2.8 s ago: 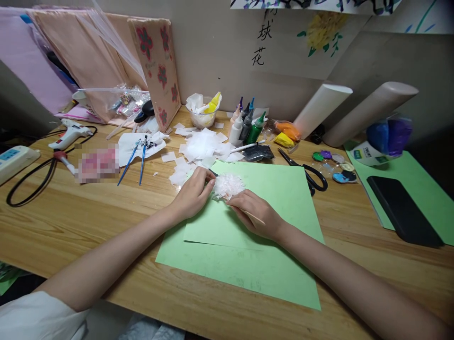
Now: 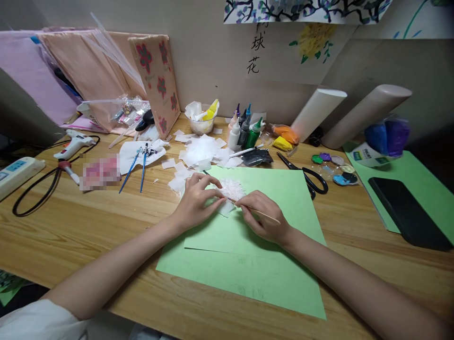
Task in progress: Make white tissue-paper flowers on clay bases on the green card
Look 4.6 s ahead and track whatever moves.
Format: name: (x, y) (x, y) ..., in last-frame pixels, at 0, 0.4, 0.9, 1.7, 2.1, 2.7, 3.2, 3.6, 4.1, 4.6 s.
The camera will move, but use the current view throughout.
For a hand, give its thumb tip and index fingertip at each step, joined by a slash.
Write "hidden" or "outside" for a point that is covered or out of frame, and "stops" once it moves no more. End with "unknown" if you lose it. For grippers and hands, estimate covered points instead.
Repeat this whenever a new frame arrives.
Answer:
wooden sculpting stick: (254, 211) (251, 220) (273, 215) (270, 216) (257, 216) (259, 222) (252, 219) (248, 214) (247, 210) (257, 211)
white tissue square: (226, 209) (220, 212) (212, 215) (197, 174) (234, 210) (228, 207) (226, 204) hidden hidden hidden
left hand: (225, 200)/(225, 200) (224, 196)/(223, 197) (217, 201)/(215, 204) (192, 171)/(192, 172) (225, 208)/(225, 210) (221, 197)/(222, 197) (218, 196)/(219, 196) (208, 187)/(211, 186) (202, 189)/(209, 188) (201, 182)/(206, 173)
right hand: (245, 209)/(236, 208) (241, 215)/(231, 216) (257, 209)/(248, 210) (254, 209)/(247, 213) (244, 212)/(237, 215) (245, 214)/(237, 216) (240, 215)/(230, 215) (236, 211)/(227, 210) (236, 209)/(226, 208) (245, 208)/(236, 210)

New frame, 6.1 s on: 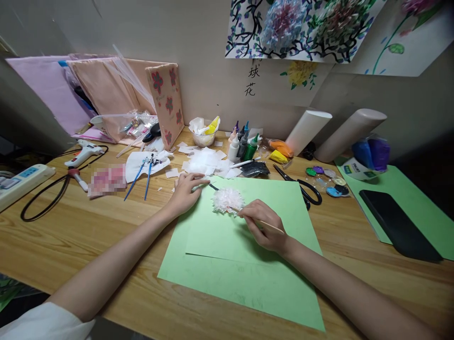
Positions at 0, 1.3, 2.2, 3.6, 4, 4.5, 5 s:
wooden sculpting stick: (259, 221) (257, 212) (255, 222) (261, 224) (258, 228) (261, 225) (256, 231)
left hand: (201, 188)/(210, 183) (208, 193)/(207, 193) (231, 216)/(228, 220) (227, 214)/(223, 218) (225, 215)/(224, 219) (226, 208)/(224, 214) (225, 207)/(221, 212)
right hand: (246, 218)/(239, 218) (246, 211)/(239, 217) (241, 218)/(242, 217) (249, 213)/(242, 224) (246, 220)/(240, 229) (249, 212)/(241, 223) (247, 223)/(242, 232)

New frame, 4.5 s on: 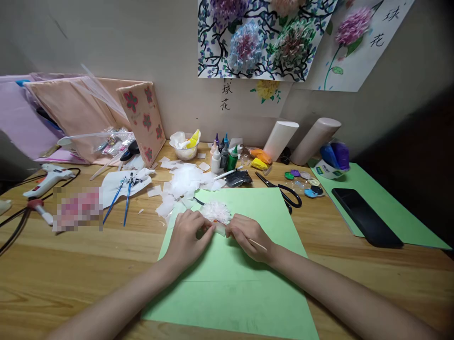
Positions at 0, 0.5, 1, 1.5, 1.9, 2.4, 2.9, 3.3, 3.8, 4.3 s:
wooden sculpting stick: (248, 240) (244, 247) (242, 240) (246, 243) (260, 187) (253, 170) (247, 157) (243, 148) (257, 145) (251, 155)
left hand: (213, 226)/(211, 231) (211, 224)/(208, 229) (206, 220)/(205, 227) (204, 217)/(202, 227) (201, 215)/(199, 226) stops
right hand: (234, 228)/(228, 240) (233, 240)/(230, 250) (227, 229)/(229, 243) (234, 234)/(234, 249) (249, 186)/(249, 188) (255, 165)/(254, 160) unknown

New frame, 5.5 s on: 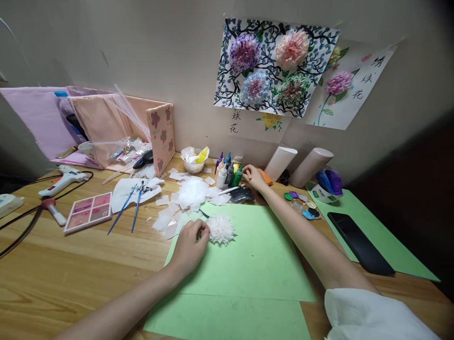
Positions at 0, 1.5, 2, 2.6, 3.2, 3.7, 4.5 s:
wooden sculpting stick: hidden (248, 258) (249, 240) (260, 253) (265, 256) (251, 269) (245, 260)
white tissue square: hidden hidden hidden hidden (236, 261) (228, 249) hidden
left hand: (206, 229)/(207, 236) (206, 228)/(210, 231) (206, 229)/(210, 231) (202, 222)/(202, 214) (213, 239)/(230, 256) (223, 253)/(229, 249) (213, 239)/(204, 257)
right hand: (242, 174)/(243, 172) (234, 248)/(231, 255) (235, 231)/(233, 244) (249, 240)/(243, 256) (257, 242)/(249, 259) (236, 256)/(235, 266) (231, 246)/(234, 259)

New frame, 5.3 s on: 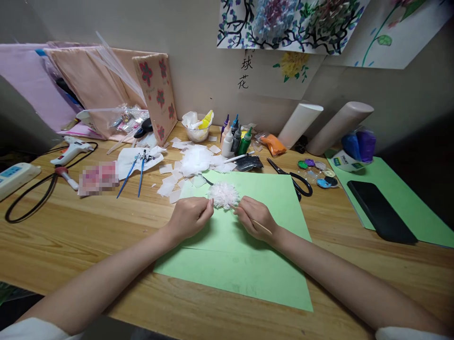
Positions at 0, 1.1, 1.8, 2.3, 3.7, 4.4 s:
white tissue square: hidden (215, 211) (226, 209) (227, 208) hidden hidden
left hand: (212, 202)/(205, 218) (208, 206)/(218, 206) (218, 217)/(228, 211) (217, 216)/(227, 209) (201, 192)/(199, 174) (209, 206)/(223, 212)
right hand: (238, 210)/(239, 221) (239, 218)/(237, 227) (242, 219)/(239, 228) (235, 213)/(235, 221) (246, 215)/(240, 224) (234, 216)/(234, 223)

